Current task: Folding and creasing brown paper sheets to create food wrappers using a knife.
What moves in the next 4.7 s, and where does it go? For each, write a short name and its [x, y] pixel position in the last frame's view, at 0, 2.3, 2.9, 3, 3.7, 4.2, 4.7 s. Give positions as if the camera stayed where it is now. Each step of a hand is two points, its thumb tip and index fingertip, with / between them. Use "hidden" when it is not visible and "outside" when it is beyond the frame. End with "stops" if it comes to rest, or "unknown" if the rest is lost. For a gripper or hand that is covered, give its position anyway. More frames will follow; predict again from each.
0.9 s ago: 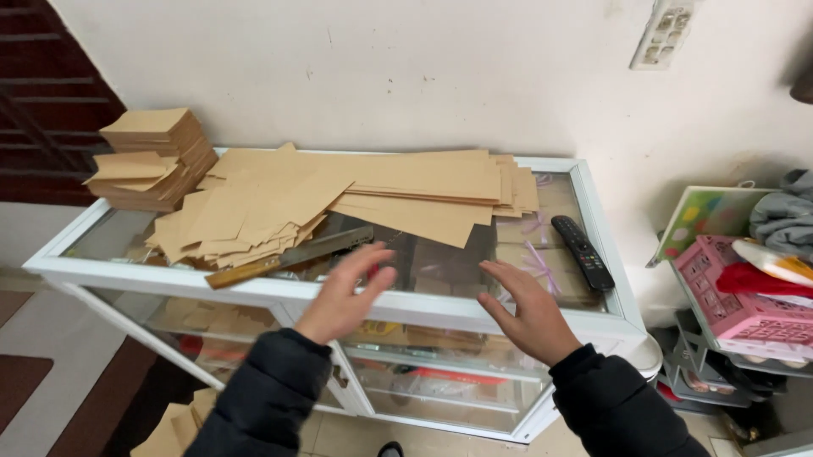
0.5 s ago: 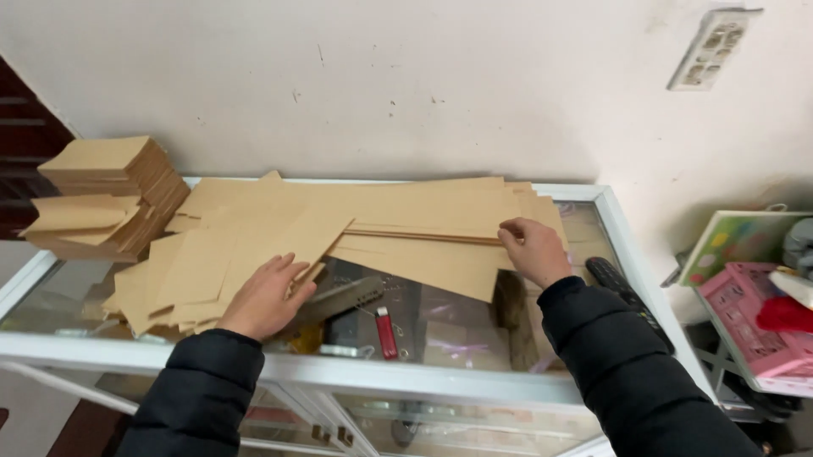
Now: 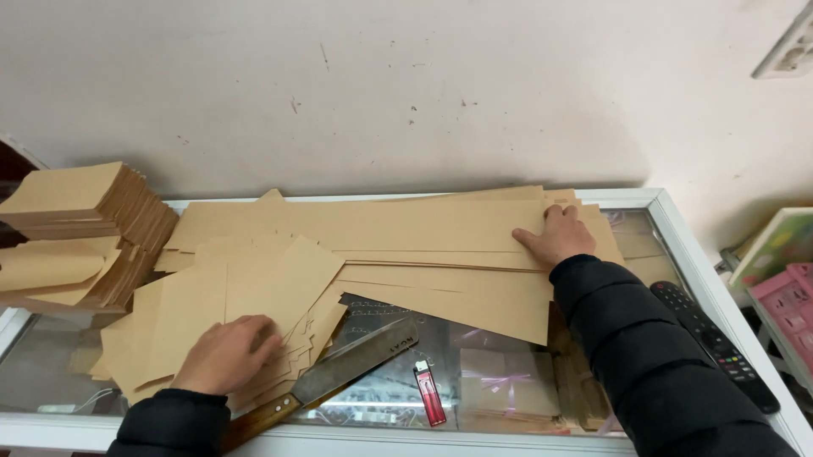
brown paper strip: [375, 230] [748, 382] [529, 357] [478, 350] [479, 362] [483, 376] [478, 374]
right hand: [514, 230]/[550, 218] outside [646, 375]/[640, 370] [634, 379]/[630, 370] [619, 371]/[611, 380] [620, 384]/[617, 393] [618, 390]/[617, 400]

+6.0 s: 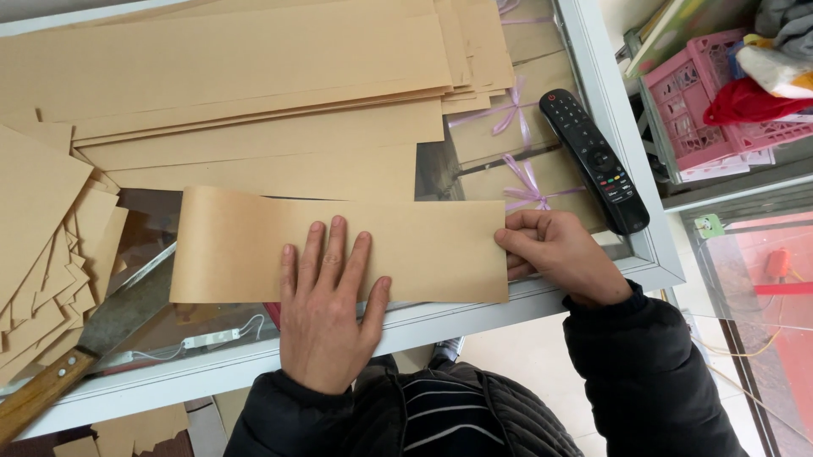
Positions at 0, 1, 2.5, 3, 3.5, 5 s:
brown paper strip: [340, 249] [341, 247] [480, 263] [614, 260] [504, 282] [484, 285]
red lighter: [273, 312] [273, 312] [273, 312] hidden hidden [286, 270]
left hand: [386, 281]/[365, 234] [386, 281]/[365, 234] [346, 294]/[345, 241] unknown
right hand: [496, 235]/[497, 244] [495, 232]/[496, 241] [638, 259]/[622, 258] [649, 257]/[628, 253] [399, 277]/[400, 243] [307, 314]/[322, 254]

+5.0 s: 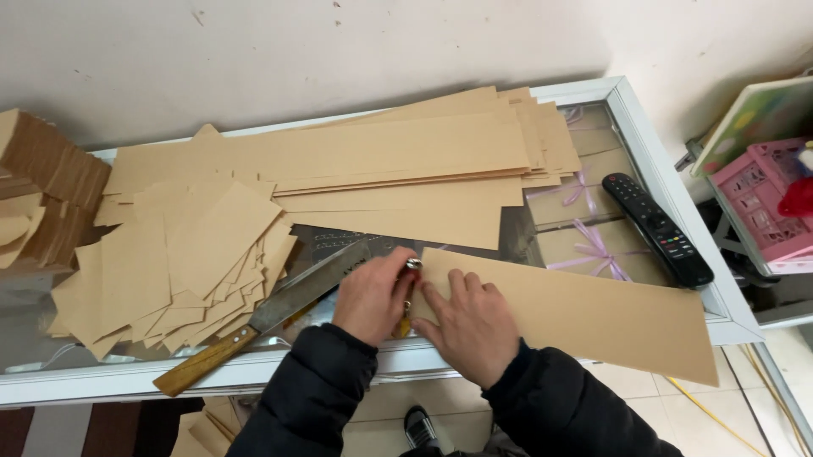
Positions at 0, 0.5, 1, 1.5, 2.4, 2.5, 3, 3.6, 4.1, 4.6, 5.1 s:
brown paper strip: [559, 315] [565, 315] [564, 316] [565, 314] [561, 314] [561, 315] [562, 316] [554, 314] [542, 345] [510, 373] [497, 343]
red lighter: [412, 269] [414, 260] [423, 242] [423, 243] [407, 296] [407, 301] [404, 310] [387, 309] [379, 313] stops
left hand: [410, 273]/[414, 264] [407, 266]/[408, 259] [410, 249]/[412, 239] [418, 254]/[416, 240] [406, 305]/[406, 296] [406, 310]/[407, 301] [403, 320]/[407, 307] [392, 304]/[369, 275] [451, 324]/[420, 291] [464, 321]/[467, 322] [320, 324]/[310, 300]
right hand: [410, 323]/[426, 279] [409, 322]/[433, 290] [410, 321]/[434, 288] [420, 319]/[436, 290] [422, 324]/[437, 292] [424, 326]/[439, 292] [427, 328]/[438, 292] [512, 321]/[535, 268] [528, 357]/[548, 312] [514, 372]/[508, 337] [506, 363]/[499, 361]

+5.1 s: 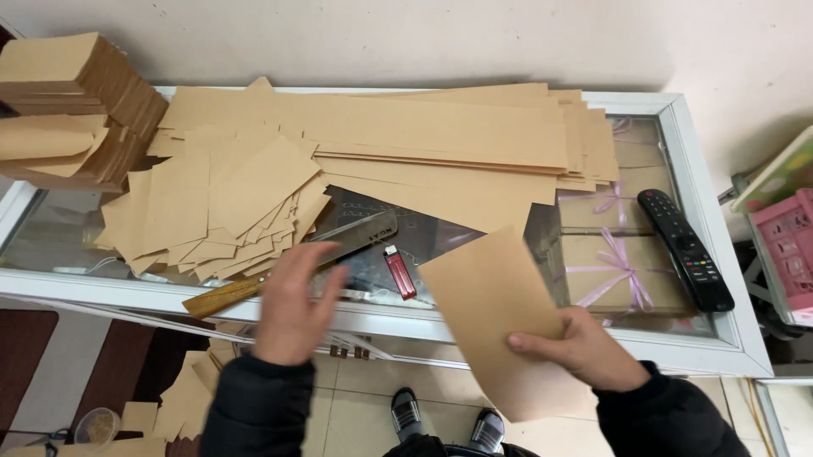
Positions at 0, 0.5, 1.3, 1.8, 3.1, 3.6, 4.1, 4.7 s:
brown paper strip: [506, 324] [556, 308] [575, 313] [571, 314] [530, 308] [544, 315] [534, 312] [548, 311]
large knife with wooden handle: [299, 261] [297, 257] [382, 274] [376, 279] [435, 282] [439, 277] [444, 279] [435, 276]
left hand: [344, 272]/[338, 249] [280, 287]/[268, 258] [352, 306]/[332, 278] [348, 312]/[329, 286] [415, 311]/[396, 278] [412, 303]/[397, 273] [421, 301]/[403, 272] [412, 303]/[395, 269]
right hand: [511, 343]/[504, 342] [570, 328]/[547, 321] [590, 323]/[569, 317] [587, 324]/[566, 316] [541, 329]/[524, 320] [545, 335]/[551, 338] [554, 335]/[536, 328] [567, 333]/[546, 329]

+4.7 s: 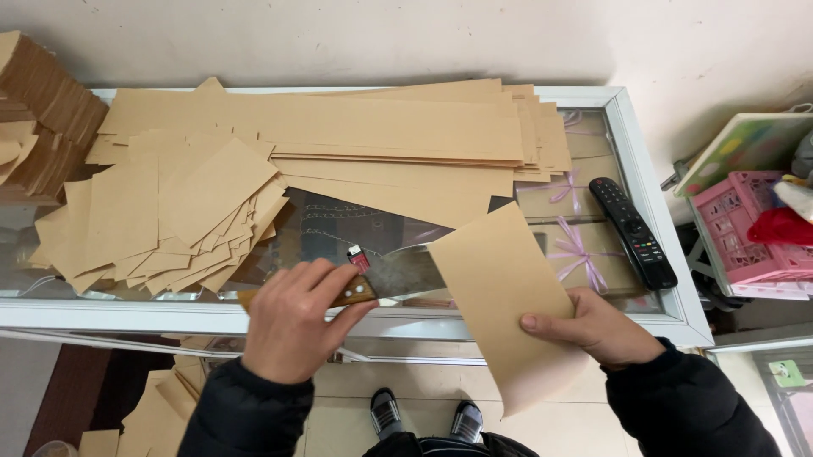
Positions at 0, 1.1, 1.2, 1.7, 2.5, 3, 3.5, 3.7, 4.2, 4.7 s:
brown paper strip: [508, 302] [505, 303] [520, 301] [505, 306] [514, 307] [522, 307] [507, 311] [519, 314] [515, 319] [507, 325]
large knife with wooden handle: [396, 275] [407, 274] [387, 280] [399, 277] [380, 278] [374, 278] [395, 278] [374, 283] [370, 284] [391, 280]
left hand: [374, 305]/[354, 271] [383, 306]/[364, 275] [361, 310]/[341, 277] [374, 310]/[359, 271] [356, 307]/[337, 273] [352, 305]/[332, 272] [369, 310]/[355, 271] [354, 312]/[331, 279] [348, 312]/[329, 275] [365, 311]/[349, 270]
right hand: [526, 323]/[508, 320] [525, 325]/[507, 323] [538, 326]/[521, 325] [526, 329]/[509, 329] [532, 326]/[516, 328] [541, 329]/[522, 328] [529, 335]/[511, 332] [539, 338]/[520, 334] [539, 343]/[520, 340] [537, 348]/[513, 337]

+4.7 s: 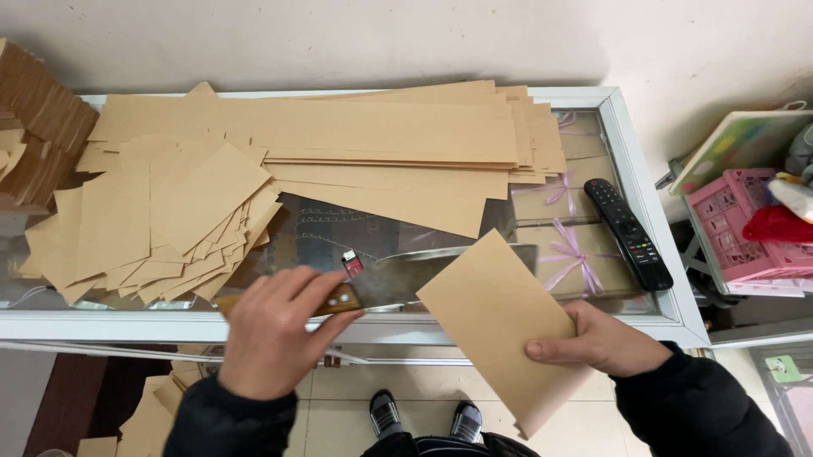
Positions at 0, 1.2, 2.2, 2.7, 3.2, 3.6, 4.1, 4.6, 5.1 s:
brown paper strip: [502, 328] [496, 343] [462, 217] [453, 177] [484, 149] [325, 211] [338, 215] [395, 251] [440, 257]
brown paper half strip: hidden hidden [440, 232] [466, 216] stops
large knife with wooden handle: [384, 284] [378, 283] [255, 251] stops
left hand: [358, 317]/[341, 275] [353, 316]/[338, 280] [257, 274]/[234, 263] [303, 273]/[288, 253] [382, 265]/[372, 234] [374, 240]/[333, 200] [267, 208]/[285, 196] [324, 236]/[322, 216] [451, 289]/[458, 235]
right hand: [532, 351]/[508, 339] [522, 366]/[501, 360] [437, 198]/[434, 185] [462, 164]/[452, 145] [518, 110]/[501, 91] [440, 239]/[428, 162] [485, 208]/[470, 202] [492, 256]/[490, 258] [505, 250]/[499, 261]

